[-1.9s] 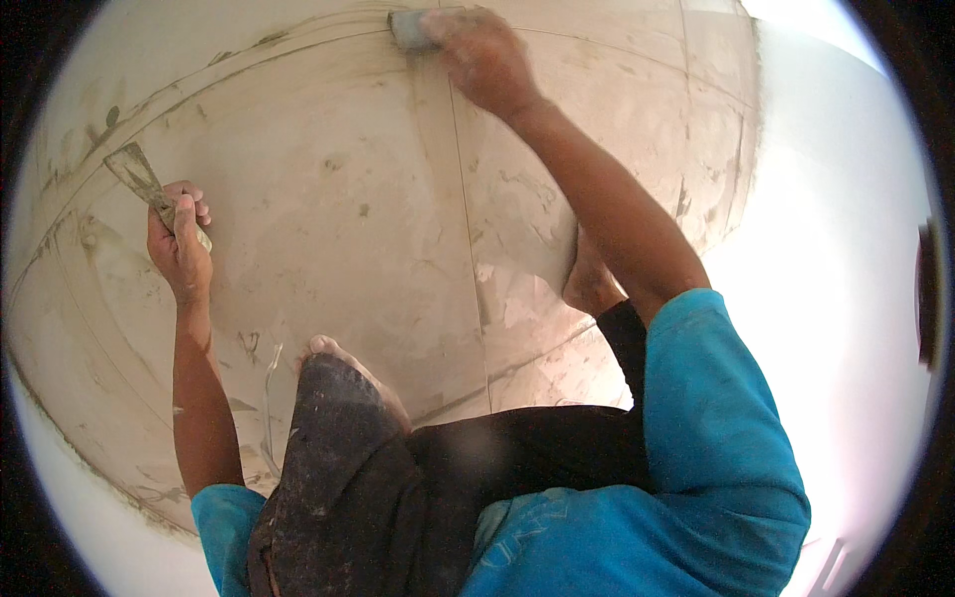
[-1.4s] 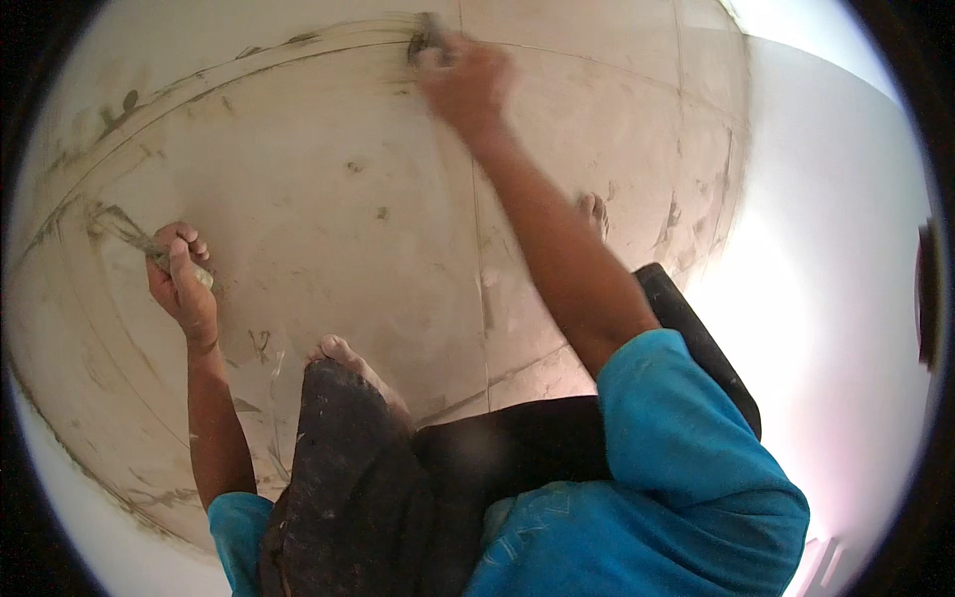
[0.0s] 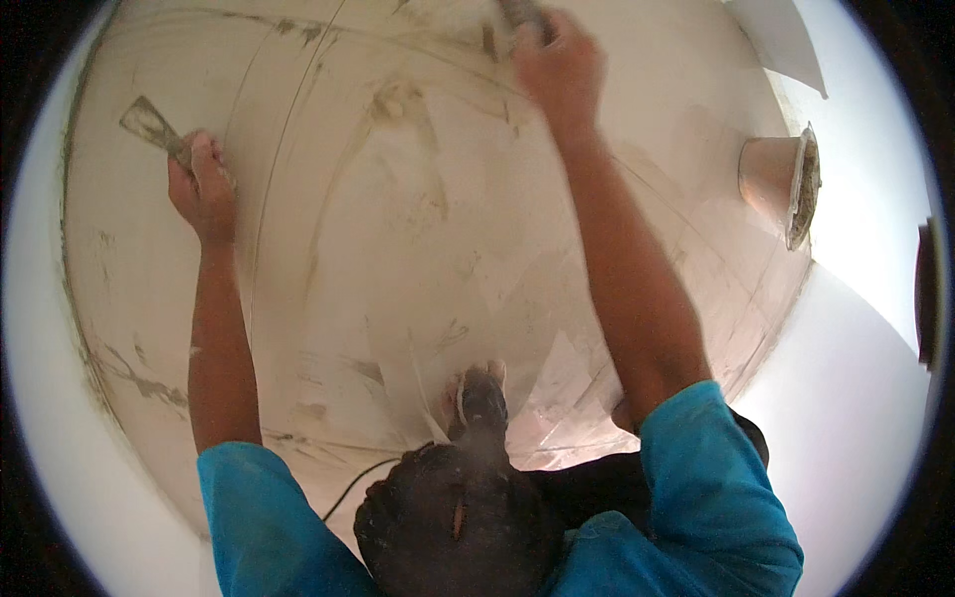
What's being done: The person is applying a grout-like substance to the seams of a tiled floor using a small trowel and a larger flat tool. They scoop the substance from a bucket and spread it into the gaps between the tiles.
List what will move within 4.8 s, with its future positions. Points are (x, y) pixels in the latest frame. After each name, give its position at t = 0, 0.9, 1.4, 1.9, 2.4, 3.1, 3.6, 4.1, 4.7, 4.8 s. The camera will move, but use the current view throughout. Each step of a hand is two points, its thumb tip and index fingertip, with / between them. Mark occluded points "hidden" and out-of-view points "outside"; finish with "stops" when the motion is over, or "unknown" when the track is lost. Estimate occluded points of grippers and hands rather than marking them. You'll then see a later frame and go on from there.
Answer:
metal putty knife: (167, 140) (163, 147) (687, 202) (816, 320) (816, 293) (780, 307) (775, 330) (645, 459) (345, 476) (319, 467)
flat gray rubber grout spreader: (522, 15) (477, 69) (796, 242) (837, 336) (835, 307) (805, 259) (767, 247) (801, 215) (597, 394) (563, 427)
bucket of grout: (782, 182) (782, 182) (782, 182) (782, 182) (782, 182) (782, 182) (782, 182) (776, 202) (471, 395) (473, 393)
left hand: (201, 141)/(210, 138) (197, 142)/(204, 145) (673, 240)/(652, 231) (803, 339)/(793, 331) (805, 315)/(793, 307) (779, 336)/(746, 338) (754, 349)/(737, 356) (642, 423)/(605, 428) (348, 473)/(318, 419) (348, 452)/(321, 415)
right hand: (494, 36)/(502, 19) (506, 88)/(497, 62) (794, 271)/(802, 238) (820, 347)/(844, 353) (828, 324)/(834, 299) (799, 271)/(813, 245) (769, 255)/(769, 241) (825, 223)/(821, 205) (644, 396)/(603, 368) (602, 428)/(569, 399)

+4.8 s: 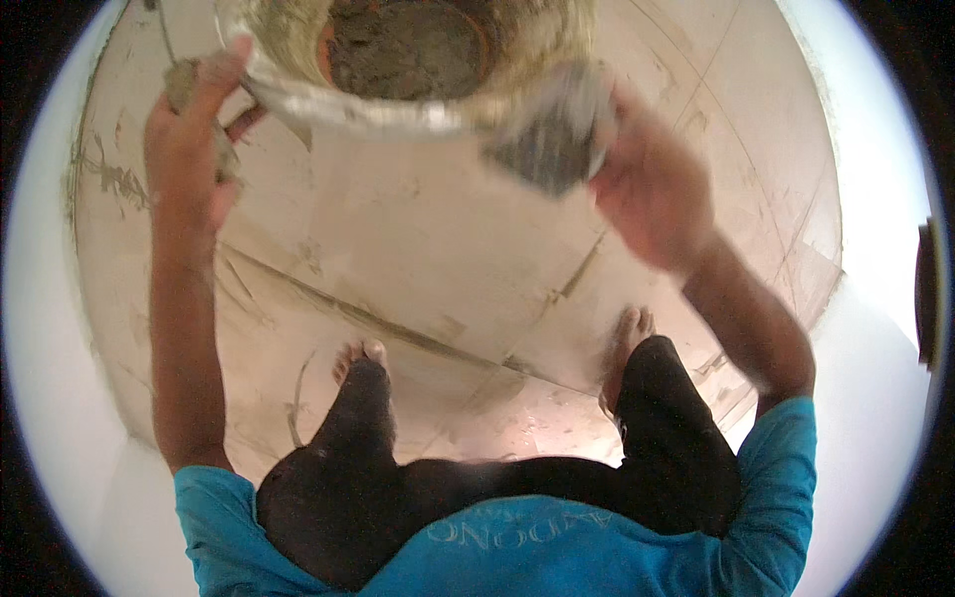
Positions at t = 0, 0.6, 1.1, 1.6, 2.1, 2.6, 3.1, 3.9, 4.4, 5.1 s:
metal putty knife: (191, 101) (206, 8) outside (358, 87) (390, 99) (184, 81) (224, 95) (237, 132) (252, 136) (290, 127)
flat gray rubber grout spreader: (555, 131) (677, 278) (712, 315) (625, 372) (724, 420) (637, 249) (669, 152) (644, 186) (588, 162) (605, 242)
left hand: (233, 49)/(237, 50) (251, 12)/(230, 12) (274, 41)/(243, 25) (401, 182)/(347, 112) (376, 141)/(335, 95) (224, 66)/(230, 60) (245, 64)/(249, 56) (274, 121)/(249, 85) (265, 118)/(288, 102) (295, 109)/(313, 101)
right hand: (623, 115)/(563, 79) (713, 317)/(696, 266) (731, 353)/(725, 300) (661, 412)/(660, 330) (737, 444)/(748, 397) (645, 253)/(644, 239) (671, 166)/(678, 157) (621, 201)/(637, 184) (602, 173)/(623, 157) (572, 255)/(587, 244)

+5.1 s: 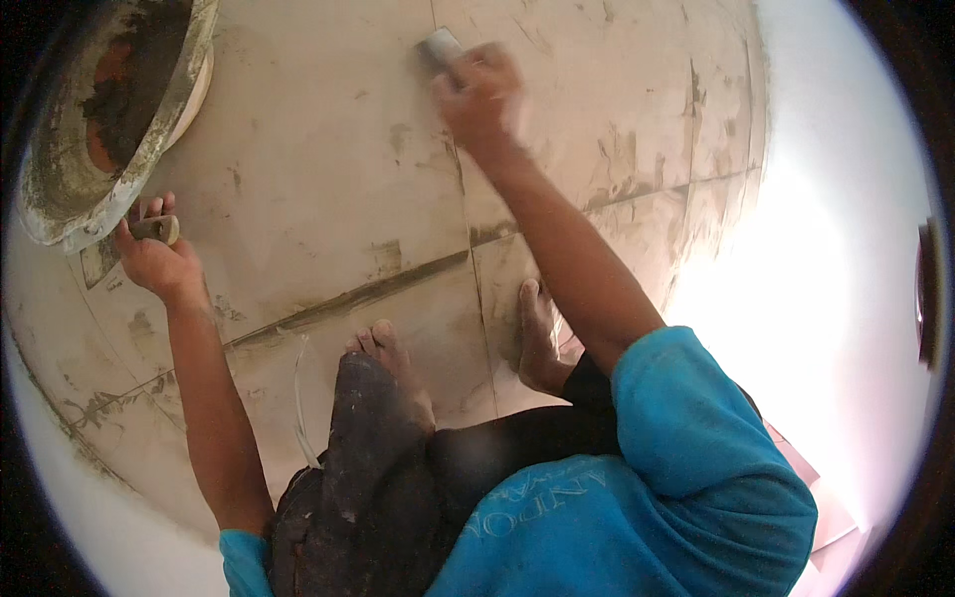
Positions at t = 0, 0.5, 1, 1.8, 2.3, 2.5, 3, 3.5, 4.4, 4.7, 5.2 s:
metal putty knife: (125, 242) (119, 253) (120, 256) (127, 219) (119, 235) (123, 217) (124, 205) (119, 196) (97, 384) (137, 481) (163, 466)
flat gray rubber grout spreader: (442, 54) (392, 91) (407, 165) (443, 75) (407, 98) (456, 216) (473, 270) (409, 261) (319, 316) (229, 363) (211, 340)
left hand: (114, 227)/(127, 209) (113, 237)/(123, 220) (118, 235)/(127, 221) (124, 211)/(123, 200) (122, 216)/(124, 209) (123, 205)/(124, 196) (117, 207)/(123, 187) (118, 195)/(120, 181) (97, 367)/(92, 340) (135, 466)/(129, 445) (154, 447)/(163, 438)
right hand: (423, 93)/(429, 72) (413, 106)/(405, 87) (428, 169)/(428, 151) (401, 98)/(415, 82) (443, 108)/(427, 95) (479, 225)/(458, 207) (489, 285)/(476, 264) (409, 299)/(419, 272) (329, 337)/(328, 313) (251, 378)/(249, 355) (222, 349)/(216, 329)

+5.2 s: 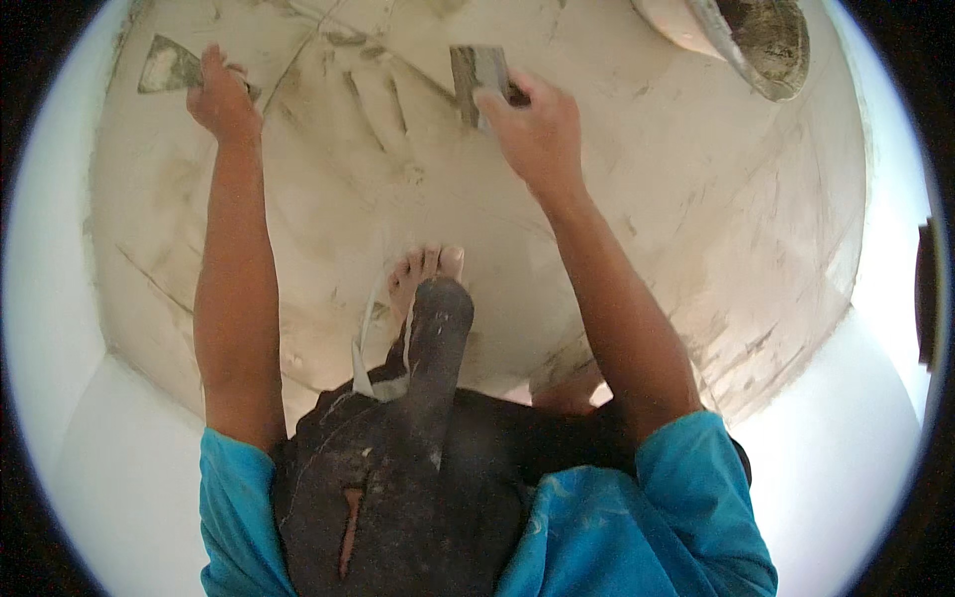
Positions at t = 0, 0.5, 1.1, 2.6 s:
metal putty knife: (185, 70) (175, 71) (175, 76) (164, 62)
flat gray rubber grout spreader: (482, 84) (368, 16) (445, 85) (484, 159)
left hand: (213, 43)/(226, 55) (205, 55)/(218, 60) (208, 62)/(213, 60) (190, 43)/(200, 40)
right hand: (486, 102)/(495, 88) (372, 18)/outside (475, 90)/(457, 68) (500, 175)/(494, 151)

